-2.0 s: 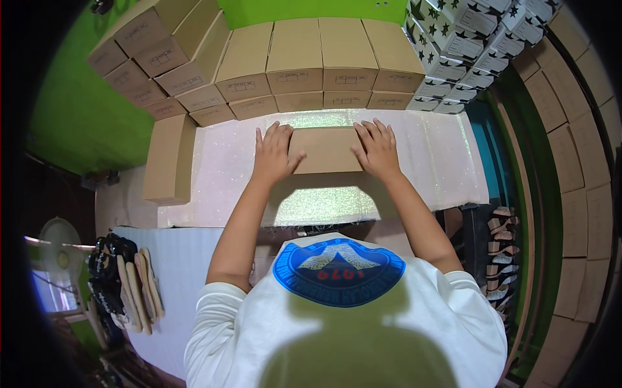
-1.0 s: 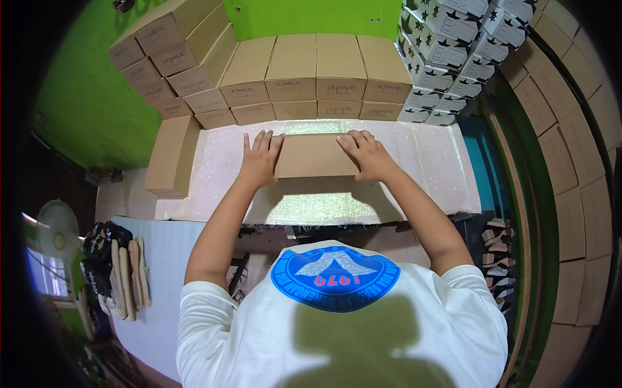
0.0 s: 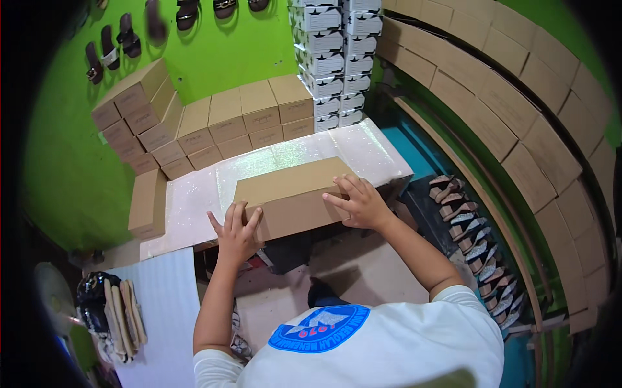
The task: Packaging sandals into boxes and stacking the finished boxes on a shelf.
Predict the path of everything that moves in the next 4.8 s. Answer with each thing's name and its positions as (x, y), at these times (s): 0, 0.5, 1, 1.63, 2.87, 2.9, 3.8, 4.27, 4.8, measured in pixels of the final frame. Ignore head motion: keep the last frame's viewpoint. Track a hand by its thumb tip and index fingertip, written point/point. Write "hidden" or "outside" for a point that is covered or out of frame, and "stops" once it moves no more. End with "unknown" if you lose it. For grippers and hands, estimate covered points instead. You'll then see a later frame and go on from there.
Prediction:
brown cardboard shoebox: (294, 198) (364, 202) (505, 215) (608, 218) hidden hidden (610, 123) (610, 123) hidden
left hand: (259, 238)/(259, 208) (316, 266)/(333, 241) (456, 293)/(511, 303) unknown
right hand: (347, 214)/(325, 195) (433, 223)/(428, 213) (532, 231)/(547, 227) unknown

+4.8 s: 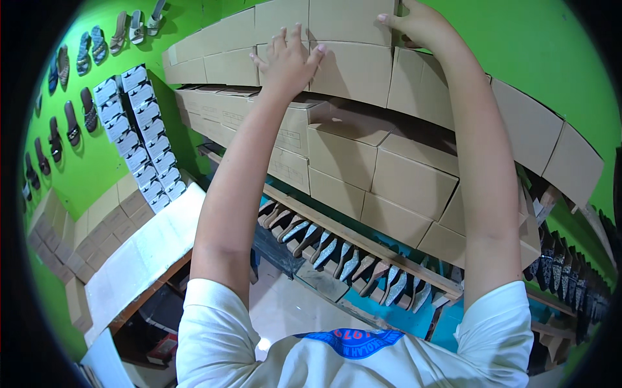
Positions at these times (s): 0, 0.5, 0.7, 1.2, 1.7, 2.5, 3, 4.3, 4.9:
brown cardboard shoebox: (77, 305) (77, 305) (77, 305) (77, 305) (77, 305) (77, 305) (80, 306) (122, 259) (129, 264)
left hand: (323, 47)/(295, 24) (238, 141)/(218, 100) (188, 196)/(163, 165) (146, 291)/(124, 268) (132, 288)/(116, 274) (102, 306)/(92, 301) (80, 321)/(76, 323) (128, 290)/(125, 282) (128, 290)/(129, 289)
right hand: (375, 15)/outside (213, 125)/(218, 84) (196, 185)/(195, 153) (182, 247)/(173, 229) (161, 253)/(152, 239) (109, 288)/(102, 277) (90, 310)/(94, 305) (131, 284)/(126, 269) (121, 253)/(121, 242)

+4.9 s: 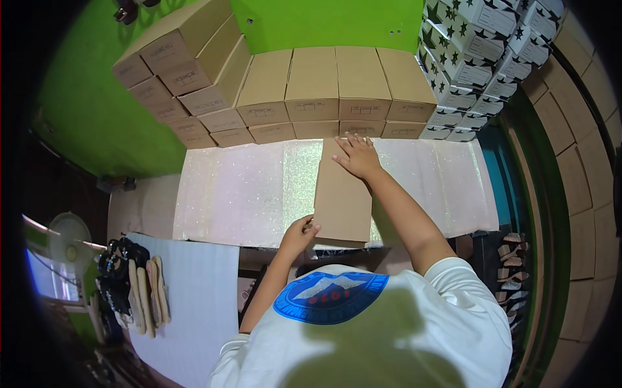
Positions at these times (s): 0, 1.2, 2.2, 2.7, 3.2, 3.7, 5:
brown cardboard shoebox: (344, 191) (348, 193) (351, 197) (352, 197) (357, 210) (356, 211) (352, 194)
left hand: (318, 226)/(313, 215) (316, 222)/(288, 197) (302, 225)/(288, 204) (295, 224)/(285, 206) (305, 251)/(277, 196) (297, 221)/(292, 198) (326, 214)/(336, 198)
right hand: (334, 160)/(338, 139) (396, 206)/(403, 190) (418, 193)/(405, 195) (417, 205)/(411, 187) (420, 223)/(418, 178) (405, 211)/(408, 177) (380, 201)/(388, 177)

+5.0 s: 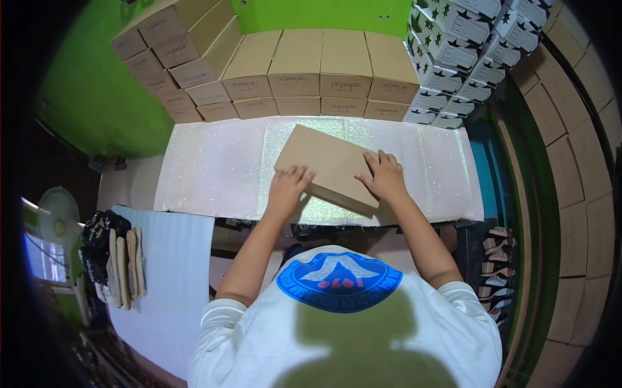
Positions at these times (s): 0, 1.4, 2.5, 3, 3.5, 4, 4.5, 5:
brown cardboard shoebox: (328, 169) (325, 177) (321, 174) (321, 179) (324, 181) (321, 181) (321, 176) (320, 176)
left hand: (302, 188)/(312, 171) (274, 185)/(261, 174) (279, 168)/(277, 146) (273, 176)/(270, 164) (276, 184)/(271, 158) (273, 177)/(256, 163) (288, 210)/(290, 203) (293, 211)/(293, 204)
right hand: (358, 177)/(368, 155) (382, 168)/(391, 157) (367, 165)/(363, 149) (375, 180)/(381, 167) (375, 181)/(378, 158) (372, 184)/(386, 162) (360, 214)/(360, 209) (353, 210)/(357, 208)

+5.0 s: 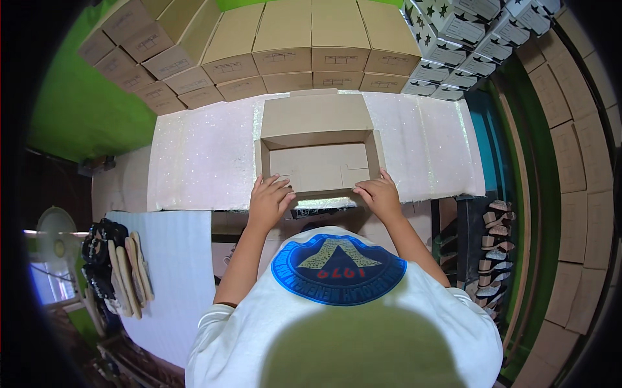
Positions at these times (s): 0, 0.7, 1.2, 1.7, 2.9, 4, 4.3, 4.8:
left hand: (292, 196)/(291, 189) (285, 195)/(283, 186) (285, 195)/(280, 191) (286, 194)/(281, 191) (285, 229)/(278, 208) (259, 336)/(254, 322) (240, 351)/(233, 339) (240, 366)/(236, 356)
right hand: (355, 191)/(358, 188) (370, 191)/(372, 185) (369, 188)/(371, 183) (367, 188)/(368, 183) (330, 229)/(328, 213) (283, 336)/(280, 321) (266, 352)/(259, 339) (258, 365)/(256, 355)

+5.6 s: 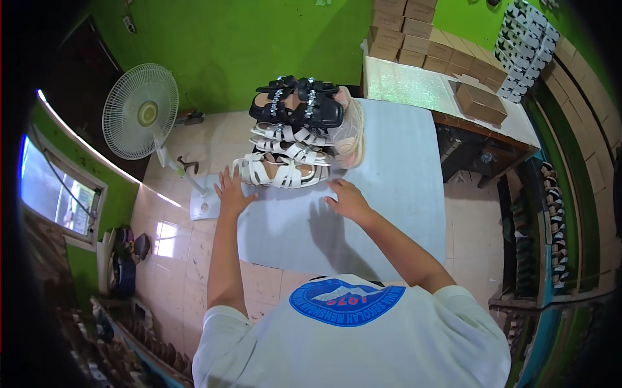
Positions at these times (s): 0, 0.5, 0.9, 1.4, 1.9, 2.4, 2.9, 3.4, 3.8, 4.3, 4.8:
pair of white strappy sandals: (282, 172) (275, 173) (280, 194) (345, 208) (457, 223) (493, 207) (502, 159) (496, 129) (492, 104) (484, 103) (480, 102)
left hand: (255, 196)/(238, 167) (242, 191)/(238, 159) (246, 213)/(239, 181) (304, 221)/(297, 186) (415, 228)/(414, 195) (456, 208)/(461, 180) (474, 162)/(472, 139) (469, 134)/(467, 111) (470, 112)/(464, 90) (462, 113)/(456, 95) (458, 112)/(451, 92)
right hand: (326, 200)/(328, 183) (308, 190)/(318, 170) (317, 206)/(324, 183) (380, 226)/(389, 201) (472, 243)/(484, 223) (502, 227)/(510, 209) (513, 179)/(517, 164) (507, 146)/(509, 132) (503, 119)/(503, 108) (497, 117)/(496, 107) (493, 117)/(493, 106)

